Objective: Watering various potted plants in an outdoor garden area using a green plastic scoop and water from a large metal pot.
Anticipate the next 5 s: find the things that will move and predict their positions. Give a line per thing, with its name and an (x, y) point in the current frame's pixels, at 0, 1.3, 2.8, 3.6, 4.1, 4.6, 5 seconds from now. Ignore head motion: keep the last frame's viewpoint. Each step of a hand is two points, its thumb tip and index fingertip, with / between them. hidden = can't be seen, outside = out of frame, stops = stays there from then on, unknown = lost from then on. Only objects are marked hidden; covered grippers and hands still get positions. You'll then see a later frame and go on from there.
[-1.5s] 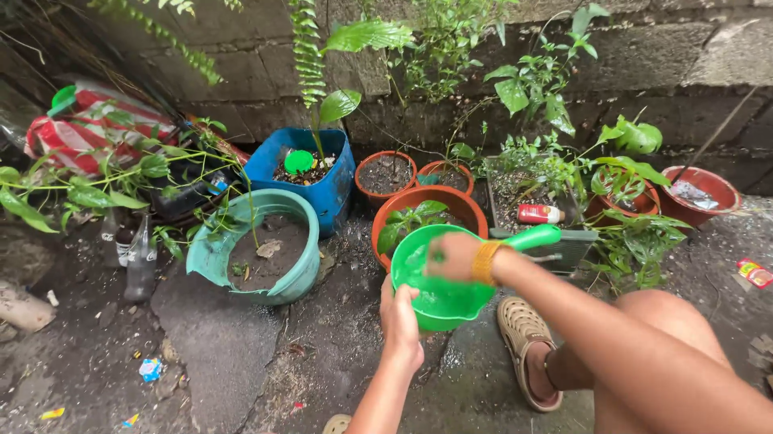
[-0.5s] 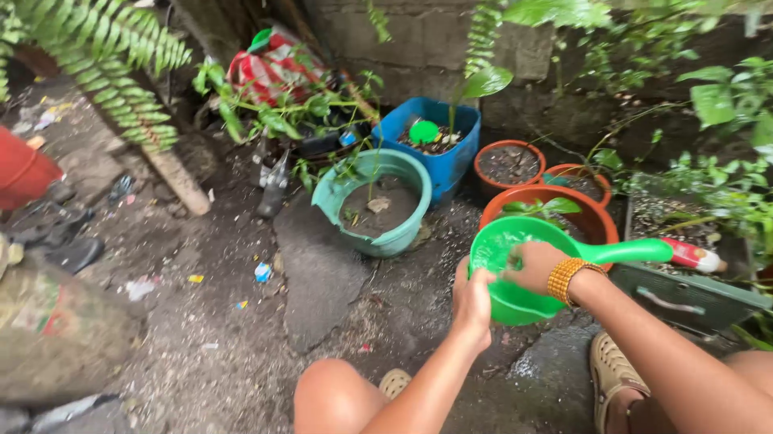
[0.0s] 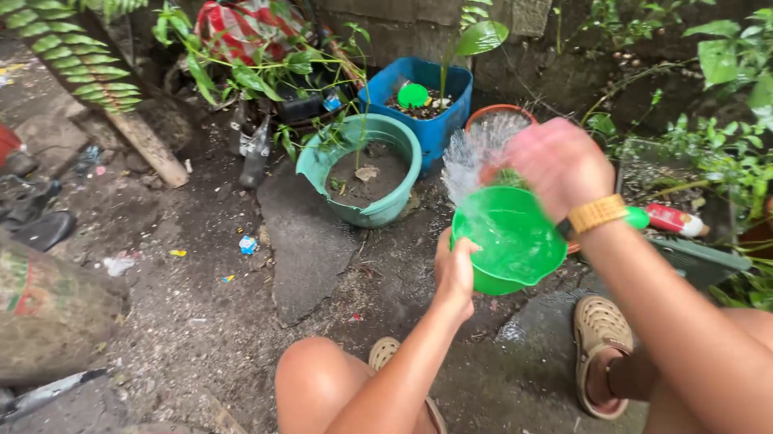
green plastic water scoop: (510, 240) (553, 261) (542, 268) (539, 244) (538, 243) (648, 223) (670, 229)
left hand: (472, 245)/(462, 222) (513, 258)/(515, 236) (511, 276)/(495, 245) (476, 232)/(474, 215) (464, 248)/(468, 236) unknown
right hand: (527, 165)/(521, 153) (611, 189)/(600, 195) (705, 266)/(709, 267) (631, 240)/(624, 246) (650, 235)/(641, 237) (689, 205)/(672, 211) (745, 218)/(729, 223)

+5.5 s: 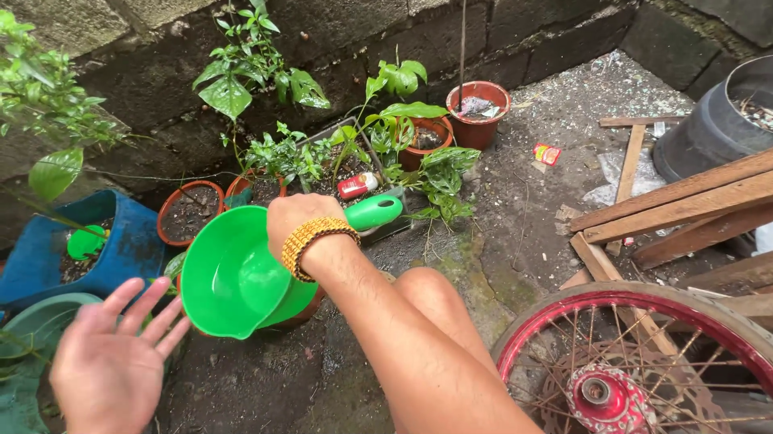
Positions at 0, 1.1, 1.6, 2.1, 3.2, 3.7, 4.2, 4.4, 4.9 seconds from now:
green plastic water scoop: (248, 272) (186, 322) (217, 302) (194, 319) (209, 291) (207, 293) (206, 290) (202, 291) (202, 296)
left hand: (93, 307)/(141, 283) (134, 355)/(163, 331) (164, 337)/(175, 310) (139, 352)/(154, 329) (165, 332)/(170, 301) (158, 331)/(165, 300) (159, 327)/(165, 299) (159, 328)/(163, 300) (161, 333)/(170, 304)
right hand: (283, 231)/(289, 233) (183, 299)/(176, 274) (184, 215)/(211, 218) outside (212, 258)/(234, 260) (333, 51)/(349, 53) (288, 106)/(296, 103) (207, 246)/(223, 236) (205, 251)/(224, 258)

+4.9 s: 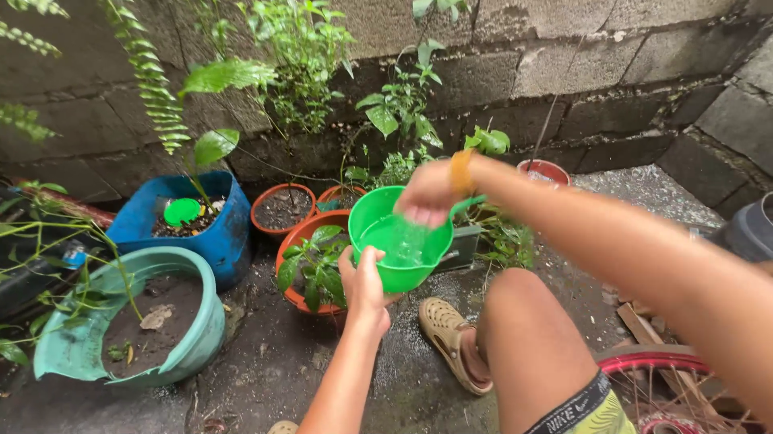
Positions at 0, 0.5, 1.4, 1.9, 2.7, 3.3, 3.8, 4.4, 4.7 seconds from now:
green plastic water scoop: (400, 239) (396, 241) (392, 264) (392, 295) (373, 293) (370, 298) (383, 273) (392, 248) (395, 245)
left hand: (379, 254)/(358, 245) (373, 258)/(352, 249) (365, 282)/(347, 262) (357, 318)/(340, 292) (353, 319)/(337, 301) (340, 317)/(340, 299) (313, 289)/(301, 280) (271, 303)/(263, 286) (257, 304)/(241, 284)
right hand: (400, 209)/(415, 217) (497, 121)/(498, 133) (377, 262)/(389, 270) (426, 169)/(426, 166) (362, 319)/(377, 325) (393, 243)/(394, 240) (405, 254)/(402, 250) (426, 242)/(431, 237) (421, 238)/(430, 234)

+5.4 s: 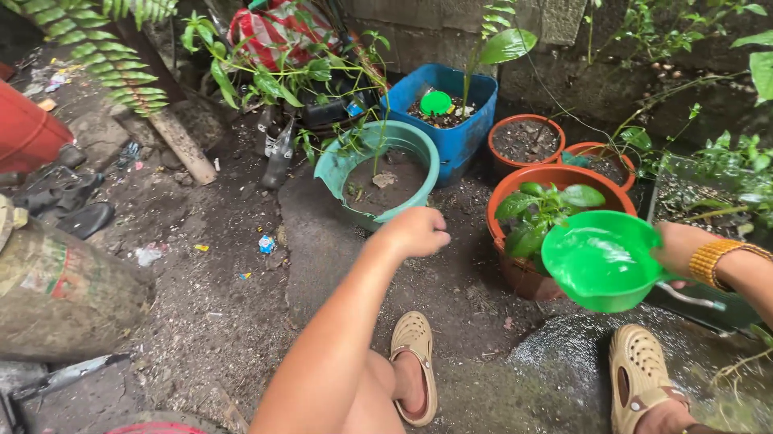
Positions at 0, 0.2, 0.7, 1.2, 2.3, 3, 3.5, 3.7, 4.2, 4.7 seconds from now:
green plastic water scoop: (603, 259) (564, 275) (481, 256) (463, 227) (449, 226) (452, 222) (446, 217) (450, 216) stops
left hand: (446, 238)/(442, 229) (514, 257)/(518, 253) (497, 274)/(484, 265) (394, 145)/(383, 144) (415, 185)/(406, 169) (407, 171)/(382, 133) (453, 238)/(443, 217) (436, 165)/(428, 168) (455, 215)/(449, 203) (413, 147)/(398, 141)
right hand: (653, 251)/(650, 249) (607, 257)/(602, 247) (522, 242)/(526, 232) (498, 218)/(505, 203) (476, 253)/(483, 187) (486, 250)/(489, 183) (479, 247)/(485, 177) (481, 246)/(487, 178) stops

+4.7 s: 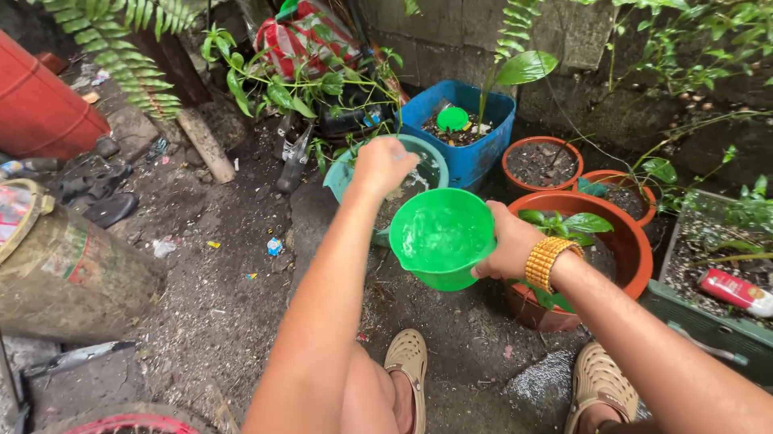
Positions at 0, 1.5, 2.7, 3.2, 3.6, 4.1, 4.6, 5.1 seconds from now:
green plastic water scoop: (443, 239) (445, 227) (451, 237) (454, 232) (453, 240) (454, 232) (456, 231) (443, 207)
left hand: (414, 162)/(400, 155) (462, 255)/(454, 235) (470, 182)/(460, 184) (425, 174)/(425, 169) (483, 210)/(476, 210) (432, 182)/(429, 174) (444, 154)/(435, 153) (407, 197)/(406, 206)
right hand: (473, 271)/(487, 200) (475, 266)/(489, 197) (475, 270)/(490, 201) (483, 270)/(502, 197) (476, 273)/(490, 207) (484, 269)/(502, 196) (486, 269)/(502, 199) (467, 250)/(486, 184)

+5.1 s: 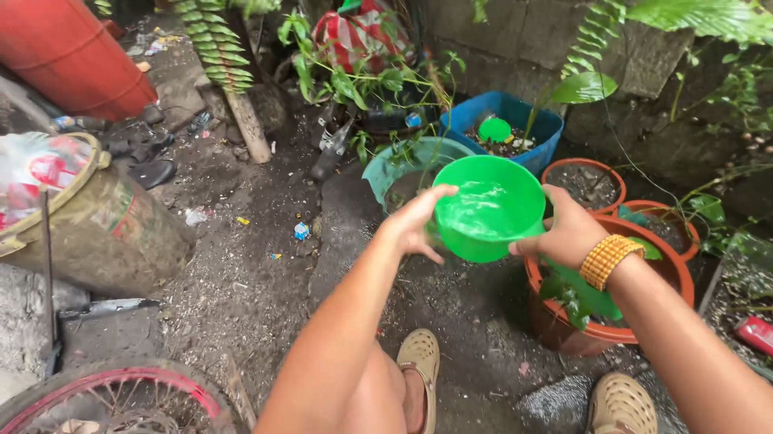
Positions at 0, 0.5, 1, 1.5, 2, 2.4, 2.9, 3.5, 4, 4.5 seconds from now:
green plastic water scoop: (489, 207) (471, 227) (460, 245) (449, 246) (453, 240) (449, 248) (455, 254) (460, 268) (456, 271) (448, 265)
left hand: (456, 193)/(449, 203) (438, 209)/(443, 217) (435, 207)/(442, 221) (419, 208)/(427, 224) (420, 205)/(431, 220) (421, 210)/(428, 224) (428, 215)/(436, 235) (438, 227)/(443, 245) (437, 229)/(437, 242) (426, 225)/(430, 245)
right hand: (511, 252)/(536, 190) (486, 239)/(498, 210) (459, 246)/(474, 257) (446, 226)/(445, 224) (441, 192)/(438, 189) (449, 249)/(461, 250) (463, 138)/(459, 140) (448, 220)/(449, 227) (452, 282)/(468, 284) (452, 254)/(458, 248)

